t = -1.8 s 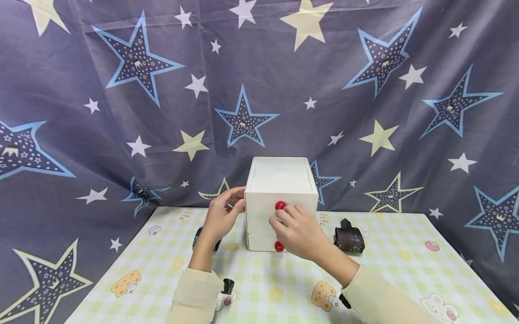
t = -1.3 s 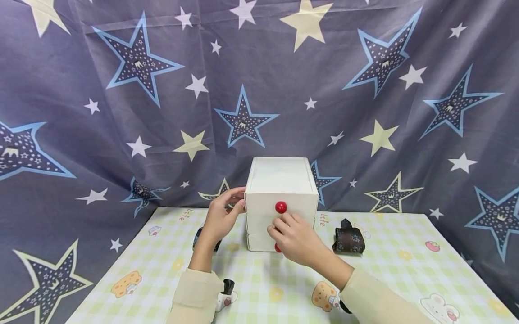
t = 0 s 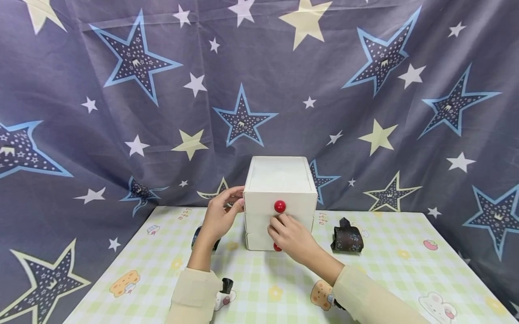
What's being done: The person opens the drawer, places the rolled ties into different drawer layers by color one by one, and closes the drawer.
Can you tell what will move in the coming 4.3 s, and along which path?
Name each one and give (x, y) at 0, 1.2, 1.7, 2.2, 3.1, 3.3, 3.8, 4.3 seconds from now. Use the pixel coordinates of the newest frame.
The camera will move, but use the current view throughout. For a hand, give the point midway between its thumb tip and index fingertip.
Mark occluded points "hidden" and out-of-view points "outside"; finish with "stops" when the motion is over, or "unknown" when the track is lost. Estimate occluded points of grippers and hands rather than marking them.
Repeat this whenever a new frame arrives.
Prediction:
white drawer with red knob: (274, 224) (275, 228) (276, 230) (277, 231) (278, 234) (278, 235) (279, 238) (279, 240)
right hand: (268, 226) (267, 233) (268, 235) (267, 238) (267, 245) (267, 246) (267, 251) (268, 256)

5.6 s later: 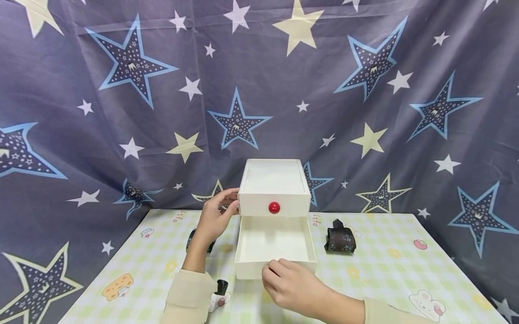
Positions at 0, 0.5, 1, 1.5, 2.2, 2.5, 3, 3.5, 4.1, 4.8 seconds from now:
right hand: (260, 276) (260, 284) (263, 285) (292, 251) (322, 227) (324, 228) (324, 233) stops

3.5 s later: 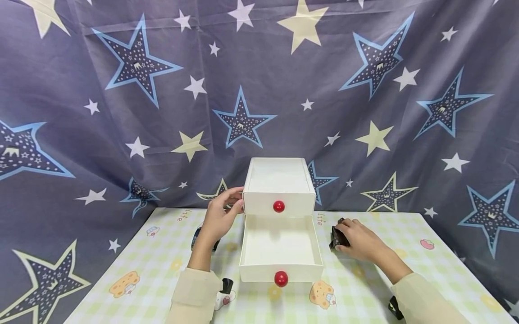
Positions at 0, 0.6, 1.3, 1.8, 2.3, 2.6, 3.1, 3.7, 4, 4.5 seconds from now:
dark brown patterned rolled tie: (342, 237) (341, 237) (339, 235) (339, 231) (342, 222) (344, 217) (343, 213) (338, 213) (332, 214) (317, 220)
right hand: (328, 236) (330, 234) (328, 233) (327, 230) (329, 223) (332, 218) (331, 213) (326, 213) (321, 214) (307, 220)

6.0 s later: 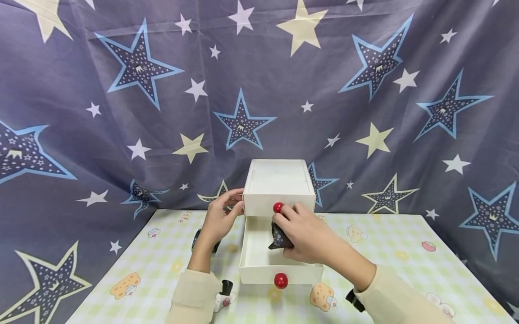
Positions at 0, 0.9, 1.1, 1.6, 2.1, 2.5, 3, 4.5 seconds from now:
right hand: (273, 235) (273, 241) (273, 241) (268, 246) (268, 243) (265, 246) (264, 260) (266, 281)

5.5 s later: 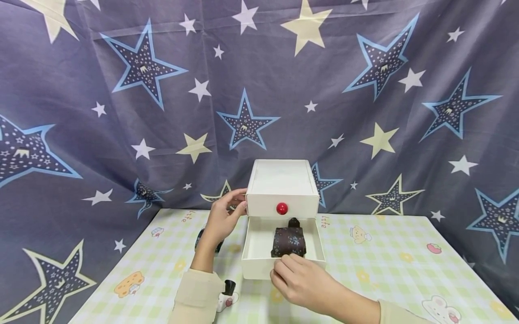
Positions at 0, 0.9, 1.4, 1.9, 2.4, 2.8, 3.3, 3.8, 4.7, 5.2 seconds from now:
white drawer with red knob: (282, 249) (282, 245) (281, 243) (281, 241) (281, 239) (280, 237) (280, 235) (280, 234) (278, 229) (277, 227)
right hand: (270, 271) (271, 260) (271, 256) (270, 253) (270, 248) (270, 245) (270, 242) (270, 239) (271, 232) (272, 228)

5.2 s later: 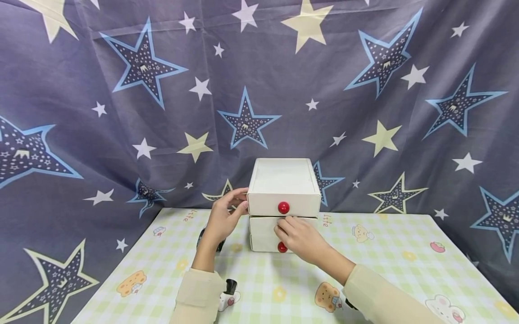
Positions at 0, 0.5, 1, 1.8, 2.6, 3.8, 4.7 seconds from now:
left hand: (243, 196) (243, 195) (243, 195) (243, 196) (243, 196) (243, 196) (249, 239)
right hand: (274, 227) (274, 225) (274, 228) (286, 216) (310, 193) stops

